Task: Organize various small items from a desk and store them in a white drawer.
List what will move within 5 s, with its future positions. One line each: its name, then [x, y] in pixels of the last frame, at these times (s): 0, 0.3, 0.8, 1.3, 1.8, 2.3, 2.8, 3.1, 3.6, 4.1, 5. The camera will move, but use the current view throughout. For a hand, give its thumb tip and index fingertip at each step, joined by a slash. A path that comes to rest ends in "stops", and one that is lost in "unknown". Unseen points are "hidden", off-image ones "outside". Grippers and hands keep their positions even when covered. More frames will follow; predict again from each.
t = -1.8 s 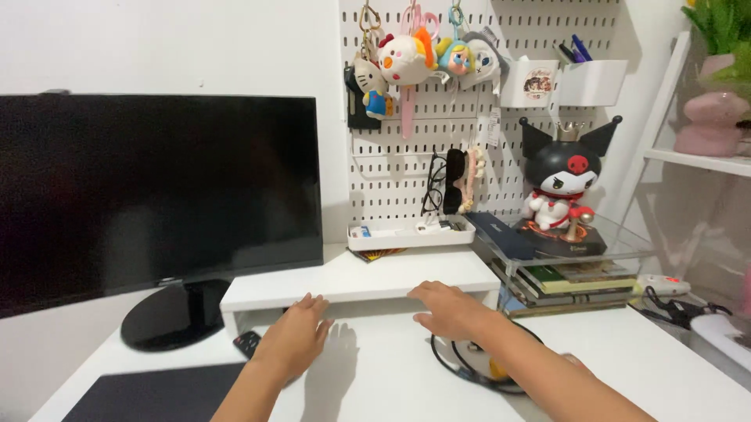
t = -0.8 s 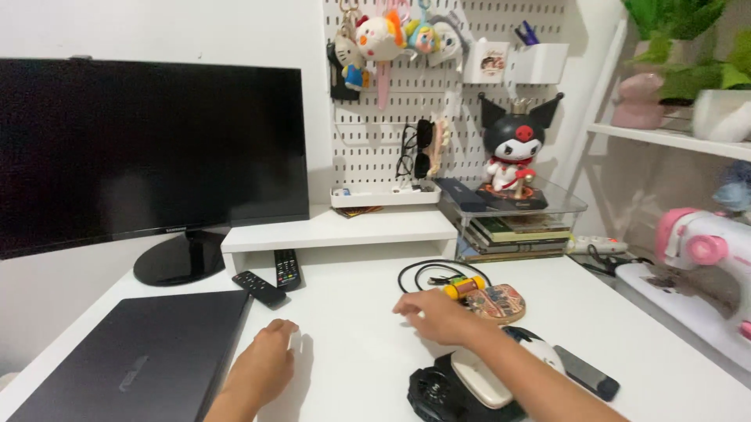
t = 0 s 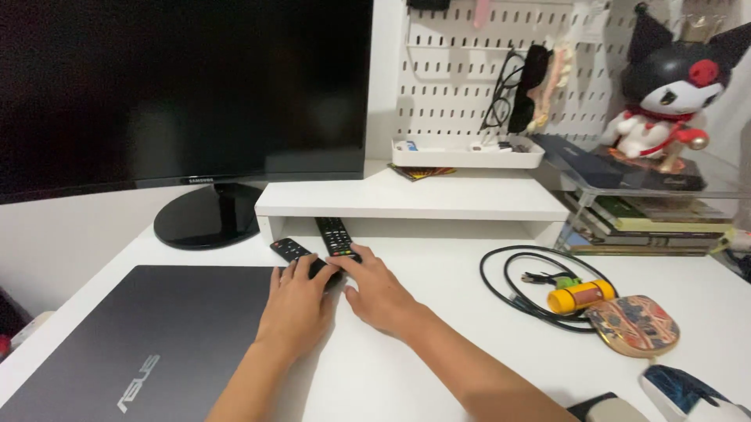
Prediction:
short black remote: [300, 258] [307, 250] [300, 241] [295, 239] [293, 237] [291, 236] [291, 231] [290, 241] stops
long black remote with colored buttons: [337, 238] [338, 238] [343, 239] [339, 242] [326, 240] [317, 238] [315, 234] [314, 242] stops
white computer mouse with dark blue buttons: [686, 396] [686, 396] [686, 396] [686, 396] [686, 396] [686, 396] [686, 396] [686, 396] [686, 396] [636, 413] [632, 364]
left hand: [328, 294]/[335, 261] [332, 285]/[334, 268] [309, 275]/[321, 251] [297, 263]/[297, 244] [294, 257]/[294, 243] [292, 254]/[292, 243] [287, 251]/[286, 236] [291, 256]/[290, 243] [372, 330]/[374, 310] outside/[556, 415] outside/[662, 407]
right hand: [350, 293]/[332, 260] [341, 274]/[333, 255] [346, 264]/[336, 246] [341, 264]/[331, 246] [330, 258]/[317, 239] [325, 260]/[305, 240] [321, 256]/[321, 212] [329, 282]/[330, 232] [443, 304]/[434, 284] outside/[628, 366] [667, 385]/[644, 348]

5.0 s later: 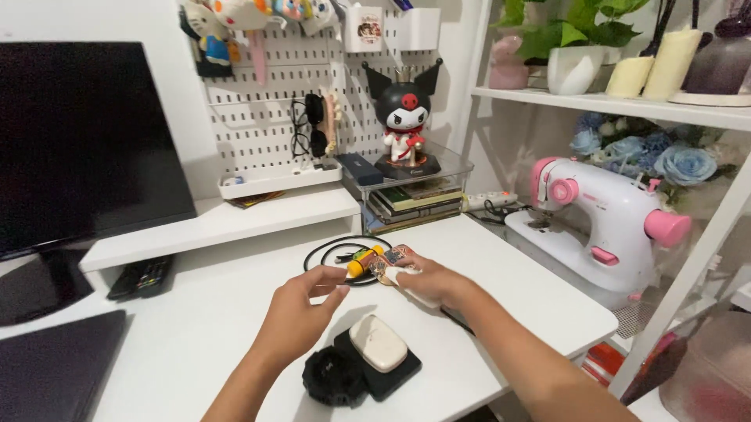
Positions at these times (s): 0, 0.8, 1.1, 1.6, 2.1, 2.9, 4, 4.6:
white computer mouse with dark blue buttons: [413, 285] [414, 258] [458, 282] [582, 392] outside outside outside outside
left hand: [345, 290]/[344, 277] [349, 243]/[378, 264] [406, 281]/[431, 292] [639, 398]/outside outside outside outside outside
right hand: [396, 280]/[395, 266] [402, 253]/[402, 235] [457, 303]/[461, 263] outside/[637, 402] outside outside outside outside

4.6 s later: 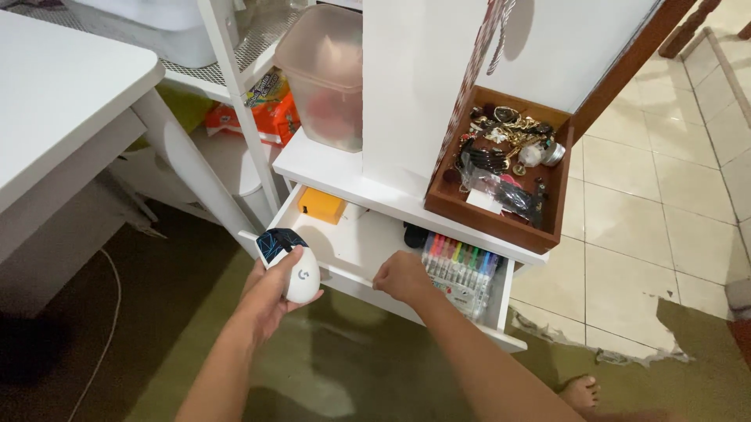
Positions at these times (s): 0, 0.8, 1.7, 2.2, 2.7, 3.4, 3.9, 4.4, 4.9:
white computer mouse with dark blue buttons: [293, 264] [298, 266] [325, 273] [345, 255] [339, 261] [323, 246] [308, 264] stops
left hand: [300, 249]/[291, 248] [305, 251]/[299, 250] [323, 261]/[328, 267] [308, 286]/[294, 265] [304, 278]/[293, 260] [303, 282]/[299, 262] [244, 249]/[245, 223] [98, 247]/[111, 175] unknown
right hand: [378, 287]/[378, 284] [375, 286]/[371, 287] [344, 259]/[340, 271] [351, 241]/[343, 253] [337, 255]/[349, 252] [338, 257]/[346, 248] [316, 244]/[312, 239] [311, 166]/[282, 154] unknown

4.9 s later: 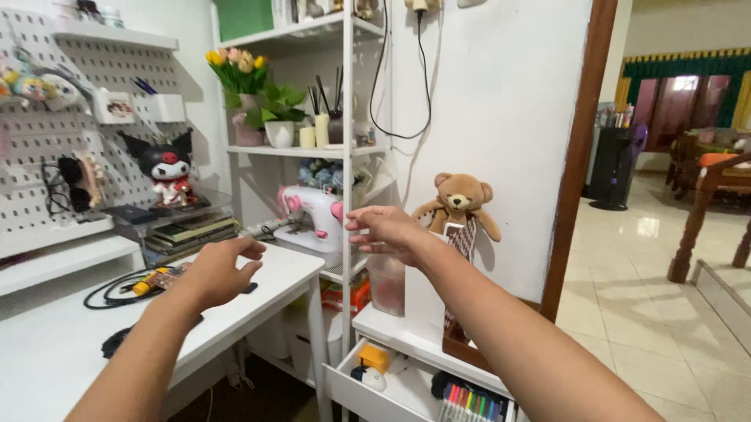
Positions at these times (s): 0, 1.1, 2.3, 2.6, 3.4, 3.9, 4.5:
cream rounded case: [159, 334] [159, 334] [204, 321] [202, 313] [210, 314] stops
flat black rectangular case: [168, 346] [168, 346] [168, 346] [168, 346] [172, 342] [218, 302] [349, 324]
left hand: [257, 266]/[260, 251] [109, 321]/[108, 316] [138, 350]/[156, 332] [140, 355]/[154, 340] [151, 366]/[159, 333] [168, 316]/[171, 312] [336, 310]/[337, 318]
right hand: [357, 217]/[347, 217] [210, 294]/[209, 299] [190, 326]/[191, 306] [186, 321]/[186, 302] [157, 353]/[171, 316] [212, 290]/[223, 290] [352, 309]/[352, 320]

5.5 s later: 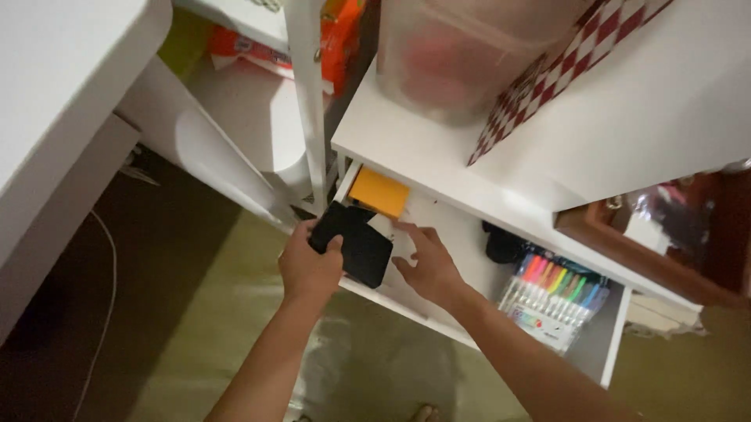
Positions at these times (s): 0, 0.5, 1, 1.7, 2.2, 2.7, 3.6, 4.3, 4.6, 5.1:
white computer mouse with dark blue buttons: hidden [392, 229] [404, 232] [444, 249] [456, 243] [452, 241] [452, 241] [452, 241] [452, 241] [445, 247]
flat black rectangular case: [352, 244] [367, 244] [370, 241] [375, 239] [377, 245] [378, 245] [377, 229] [373, 234] [373, 235] [365, 223]
left hand: [338, 242]/[324, 231] [352, 237]/[341, 229] [353, 235]/[342, 227] [350, 235]/[344, 230] [356, 244]/[343, 235] [357, 248]/[348, 243] [354, 232]/[360, 235] [342, 243]/[346, 249] [338, 241]/[345, 249] [331, 242]/[329, 224]
right hand: [395, 261]/[396, 224] [402, 275]/[398, 221] [395, 281]/[399, 219] [442, 279]/[455, 229] [453, 267]/[474, 228] [403, 257]/[397, 260] [398, 248]/[406, 242] [401, 271]/[401, 247] [397, 266]/[401, 250] [445, 276]/[447, 231]

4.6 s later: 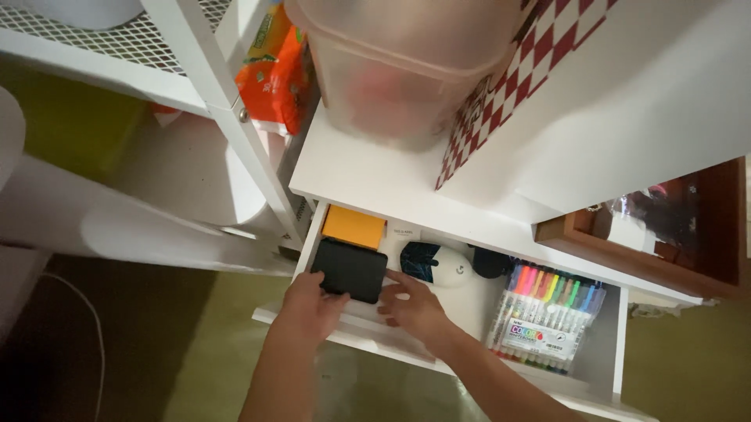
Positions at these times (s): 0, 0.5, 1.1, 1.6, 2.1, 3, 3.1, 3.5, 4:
white computer mouse with dark blue buttons: [435, 264] [431, 268] [405, 290] [345, 274] [346, 261] [324, 282] stops
flat black rectangular case: [350, 271] [331, 270] stops
left hand: [318, 276]/[329, 281] [306, 285]/[302, 264] [306, 293]/[303, 252] [304, 300]/[297, 252] [300, 300]/[297, 245] [239, 274]/[259, 241] [226, 275]/[248, 239] unknown
right hand: [385, 295]/[388, 273] [438, 296]/[431, 248] [409, 325]/[407, 269] [350, 306]/[356, 265] [354, 290]/[368, 262] [324, 285]/[330, 280] [304, 305]/[313, 298] unknown

